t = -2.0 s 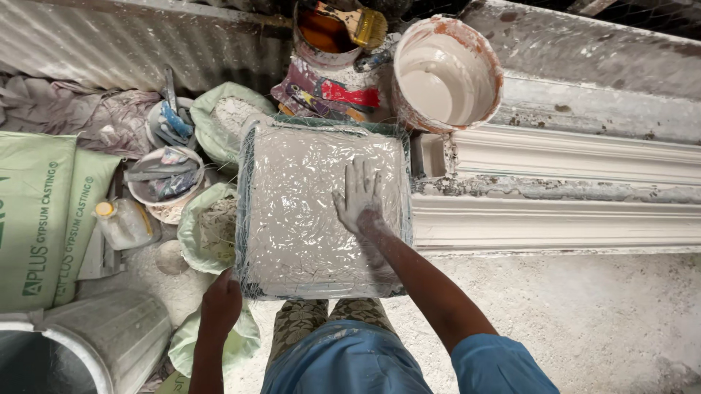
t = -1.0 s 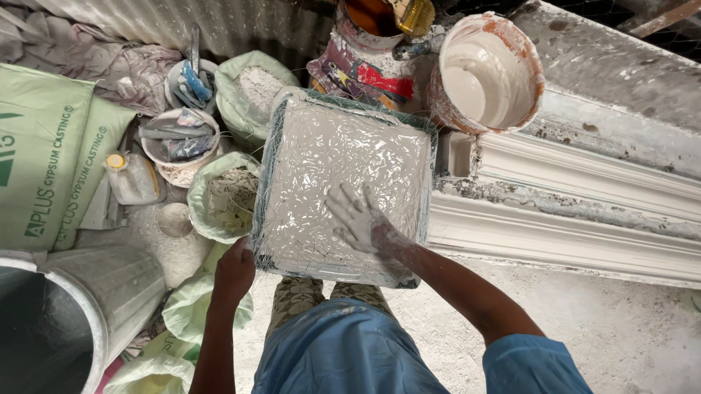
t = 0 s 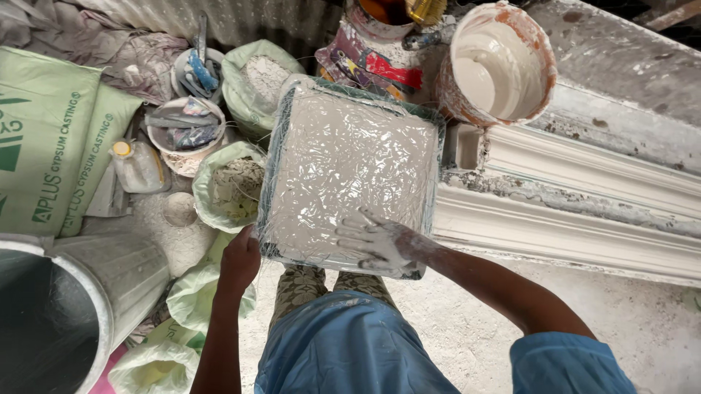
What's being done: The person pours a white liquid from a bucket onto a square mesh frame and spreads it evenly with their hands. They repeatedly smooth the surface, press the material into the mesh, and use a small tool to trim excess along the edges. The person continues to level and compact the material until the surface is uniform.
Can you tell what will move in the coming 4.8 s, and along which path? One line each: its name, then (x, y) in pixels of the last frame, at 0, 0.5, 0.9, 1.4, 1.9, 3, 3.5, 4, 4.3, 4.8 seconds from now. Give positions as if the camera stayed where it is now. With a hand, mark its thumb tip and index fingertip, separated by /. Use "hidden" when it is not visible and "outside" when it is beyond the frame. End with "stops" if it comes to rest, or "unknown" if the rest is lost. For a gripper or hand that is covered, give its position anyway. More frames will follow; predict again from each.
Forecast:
left hand: (252, 238)/(252, 222) (249, 237)/(250, 221) (225, 266)/(211, 251) (351, 286)/(334, 275) (349, 291)/(332, 282) (337, 285)/(322, 271) (307, 256)/(292, 235) (306, 238)/(299, 209) (318, 242)/(313, 214) (316, 239)/(315, 211)
right hand: (360, 268)/(337, 241) (387, 266)/(368, 232) (366, 203)/(358, 170) (366, 218)/(342, 199) (386, 232)/(351, 228) (366, 213)/(352, 183) (353, 217)/(376, 186) (364, 202)/(393, 179) (358, 210)/(384, 189) (359, 251)/(373, 221)

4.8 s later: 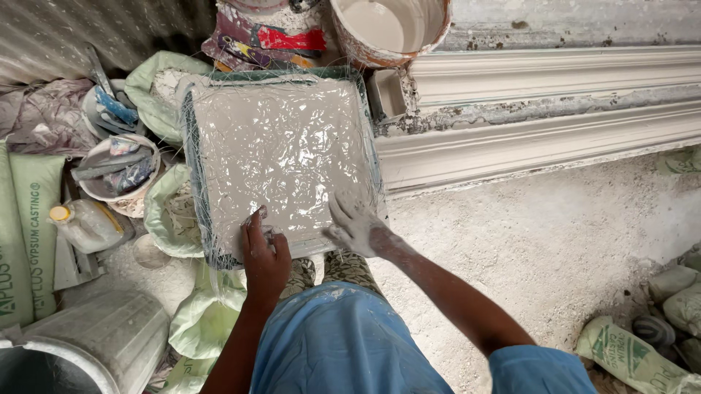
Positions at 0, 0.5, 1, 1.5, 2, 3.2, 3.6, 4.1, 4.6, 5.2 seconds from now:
left hand: (272, 235)/(262, 208) (269, 239)/(257, 213) (268, 238)/(256, 214) (276, 236)/(266, 210) (276, 237)/(264, 211) (267, 254)/(254, 229) (265, 260)/(259, 239) (310, 278)/(307, 250) (275, 268)/(269, 247) (194, 212)/(203, 168)
right hand: (326, 230)/(331, 197) (359, 229)/(340, 213) (369, 251)/(361, 219) (368, 242)/(363, 211) (357, 225)/(364, 188) (329, 240)/(313, 207) (318, 245)/(296, 217) (299, 233)/(282, 202) (302, 190)/(292, 158) (255, 253)/(238, 222)

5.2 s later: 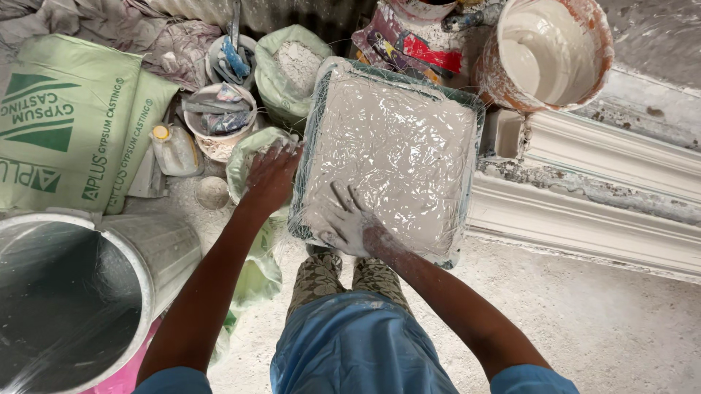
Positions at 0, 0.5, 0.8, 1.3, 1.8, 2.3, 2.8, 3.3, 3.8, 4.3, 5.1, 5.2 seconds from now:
left hand: (282, 175)/(305, 139) (289, 204)/(307, 188) (291, 226)/(303, 207) (284, 234)/(292, 212) (274, 245)/(299, 225) (288, 217)/(287, 188) (276, 224)/(273, 193) (288, 217)/(302, 192) (285, 235)/(287, 218) (297, 211)/(295, 184) (306, 145)/(311, 124) (302, 120)/(306, 98)
right hand: (320, 234)/(313, 199) (320, 233)/(308, 201) (328, 218)/(326, 204) (320, 238)/(304, 219) (319, 236)/(308, 208) (329, 187)/(347, 154) (313, 222)/(303, 188) (314, 246)/(293, 219) (312, 243)/(294, 214) (328, 174)/(341, 142) (338, 96)/(327, 61) (331, 101)/(315, 78)

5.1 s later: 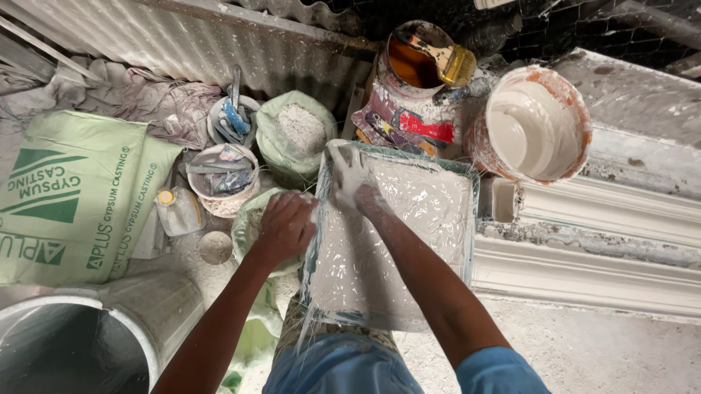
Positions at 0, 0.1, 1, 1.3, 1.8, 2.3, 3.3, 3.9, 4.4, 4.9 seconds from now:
left hand: (313, 219)/(316, 198) (307, 196)/(311, 174) (344, 247)/(349, 228) (360, 269)/(362, 250) (319, 223)/(311, 195) (331, 266)/(336, 244) (332, 285)/(349, 268) (327, 275)/(337, 256) (329, 262)/(337, 240) (325, 264)/(331, 242)
right hand: (339, 167)/(328, 137) (333, 172)/(317, 152) (344, 200)/(342, 173) (338, 202)/(336, 166) (340, 204)/(345, 173) (330, 220)/(325, 192) (326, 181)/(324, 153) (352, 191)/(375, 165) (350, 200)/(366, 170) (394, 191)/(428, 176)

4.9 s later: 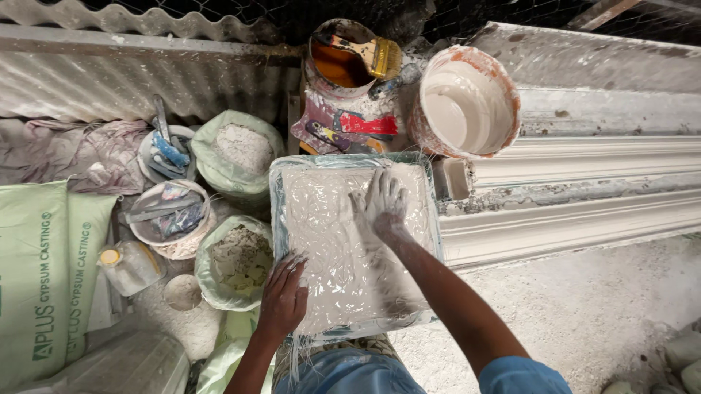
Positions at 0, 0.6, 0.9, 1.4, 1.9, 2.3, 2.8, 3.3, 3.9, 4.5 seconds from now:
left hand: (302, 285)/(302, 261) (299, 284)/(300, 258) (298, 284)/(299, 260) (305, 284)/(306, 258) (303, 287)/(303, 263) (310, 285)/(310, 260) (308, 285)/(309, 260) (312, 285)/(312, 260) stops
right hand: (353, 193)/(382, 169) (380, 167)/(401, 142) (367, 198)/(369, 180) (362, 173)/(378, 144) (347, 183)/(349, 171) (349, 194)/(355, 164) (337, 218)/(337, 188) (416, 183)/(418, 153) (385, 194)/(407, 174) (398, 193)/(424, 164)

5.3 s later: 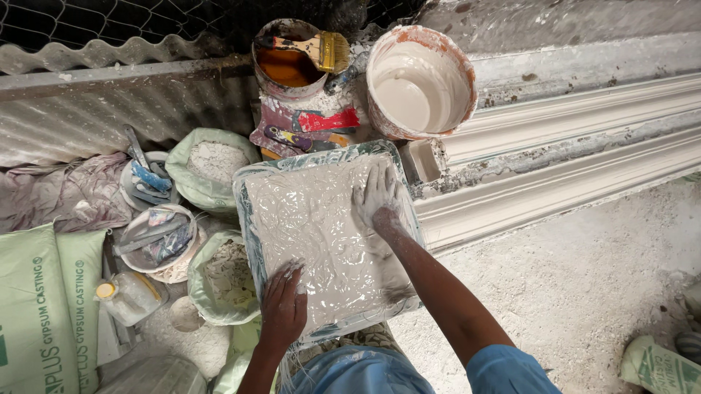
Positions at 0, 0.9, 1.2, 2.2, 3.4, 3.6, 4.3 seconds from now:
left hand: (300, 292)/(298, 267) (311, 283)/(311, 259) (325, 279)/(326, 255) (410, 252)/(415, 229) (325, 236)/(317, 217) (319, 251)/(309, 229) (343, 294)/(342, 270)
right hand: (353, 183)/(376, 159) (429, 290)/(433, 281) (414, 285)/(430, 270) (411, 298)/(411, 279) (369, 225)/(385, 192) (371, 216)/(382, 185) (432, 297)/(429, 263)

